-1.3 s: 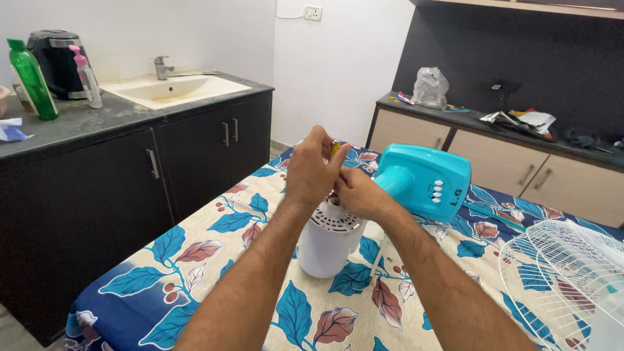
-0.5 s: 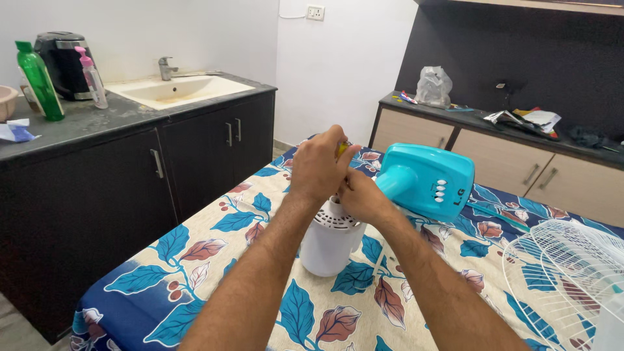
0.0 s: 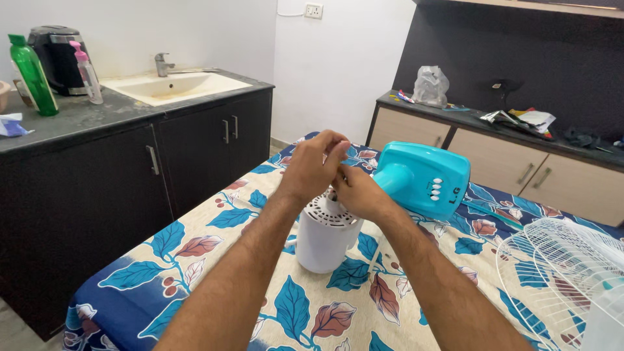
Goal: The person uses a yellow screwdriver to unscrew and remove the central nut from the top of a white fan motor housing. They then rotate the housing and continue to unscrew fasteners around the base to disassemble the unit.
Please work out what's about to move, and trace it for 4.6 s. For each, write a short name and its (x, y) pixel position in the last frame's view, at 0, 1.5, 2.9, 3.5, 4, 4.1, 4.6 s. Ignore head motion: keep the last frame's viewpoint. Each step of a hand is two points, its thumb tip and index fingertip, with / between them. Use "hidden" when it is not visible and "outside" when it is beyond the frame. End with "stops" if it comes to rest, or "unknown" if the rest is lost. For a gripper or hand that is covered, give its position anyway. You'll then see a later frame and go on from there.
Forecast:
yellow screwdriver: hidden (338, 169) (370, 171) (368, 174) (373, 174) stops
white fan motor housing on teal base: (328, 234) (331, 237) (363, 259) (357, 258) stops
left hand: (348, 145)/(346, 144) (344, 139)/(342, 131) (393, 162)/(379, 156) (358, 174)/(357, 164) (380, 151)/(386, 139) (379, 154)/(386, 143) (379, 153)/(381, 146)
right hand: (333, 177)/(330, 183) (330, 175)/(329, 170) (374, 191)/(367, 191) (366, 186)/(365, 181) stops

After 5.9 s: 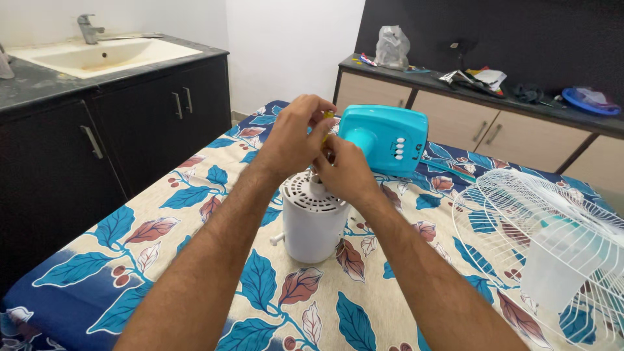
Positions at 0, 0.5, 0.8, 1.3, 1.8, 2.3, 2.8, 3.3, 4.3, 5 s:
yellow screwdriver: (323, 139) (318, 136) (313, 136) (314, 143) (313, 151) (311, 141) (306, 135) (306, 133) (352, 139) (368, 147)
white fan motor housing on teal base: (314, 220) (314, 220) (314, 220) (314, 220) (314, 220) (314, 220) (314, 220) (314, 220) (333, 221) (335, 217)
left hand: (333, 120)/(332, 111) (328, 118)/(325, 107) (328, 117)/(313, 118) (334, 118)/(315, 115) (332, 113)/(318, 117) (317, 115)/(315, 106) (319, 116)/(299, 109) (318, 114)/(300, 111) (358, 230)/(327, 167) (363, 244)/(315, 166)
right hand: (312, 153)/(317, 152) (310, 149)/(309, 158) (310, 147)/(310, 152) (306, 155)/(305, 154) (308, 152)/(306, 161) (303, 151)/(302, 154) (306, 148)/(303, 149) (306, 151)/(302, 154) (341, 150)/(351, 110) (364, 152)/(368, 133)

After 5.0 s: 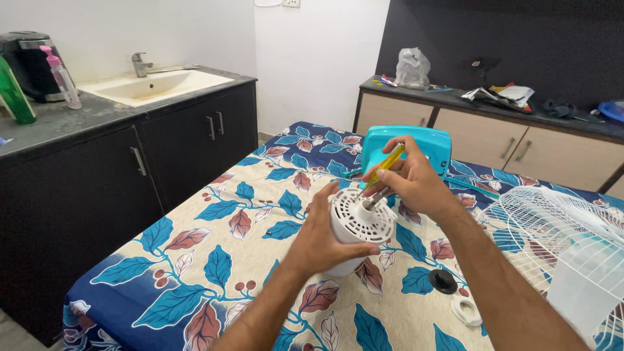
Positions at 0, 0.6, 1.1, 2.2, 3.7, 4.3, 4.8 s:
yellow screwdriver: (384, 167) (360, 158) (387, 163) (393, 256) (380, 259) (381, 258) (373, 260)
white fan motor housing on teal base: (353, 231) (317, 211) (337, 211) (337, 231) (329, 235) stops
left hand: (379, 257)/(335, 183) (336, 226)/(297, 171) (360, 250)/(333, 178) (346, 266)/(359, 221) (339, 265)/(355, 223) stops
right hand: (380, 171)/(384, 153) (360, 154)/(367, 148) (376, 151)/(379, 152) (395, 259)/(390, 252) (385, 267)/(380, 257) (385, 266)/(382, 255) (382, 260)/(380, 264)

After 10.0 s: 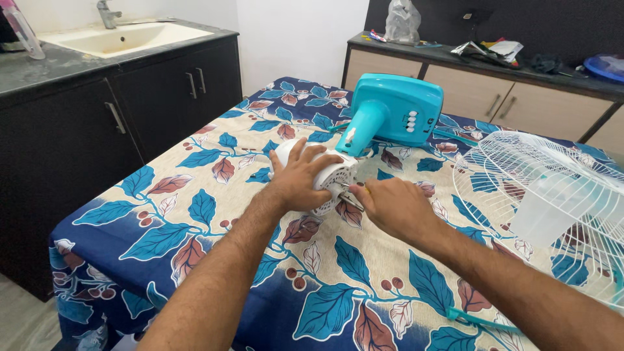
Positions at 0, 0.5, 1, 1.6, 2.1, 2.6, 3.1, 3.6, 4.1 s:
right hand: (356, 190)/(373, 202) (354, 187)/(372, 209) (352, 190)/(366, 203) (352, 200)/(371, 193) (354, 189)/(372, 204) (350, 185)/(367, 194) (347, 195)/(367, 186) (347, 195)/(370, 198) (350, 186)/(372, 198)

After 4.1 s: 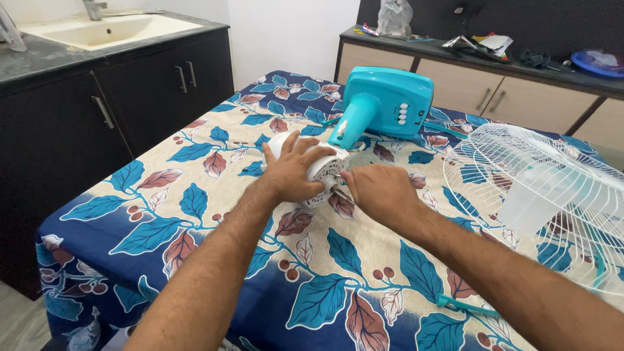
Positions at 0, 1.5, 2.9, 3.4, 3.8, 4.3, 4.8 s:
yellow screwdriver: (342, 176) (344, 174) (342, 166) (332, 167) stops
right hand: (341, 178)/(363, 189) (343, 176)/(358, 177) (329, 169)/(338, 172) (326, 173)/(330, 172) stops

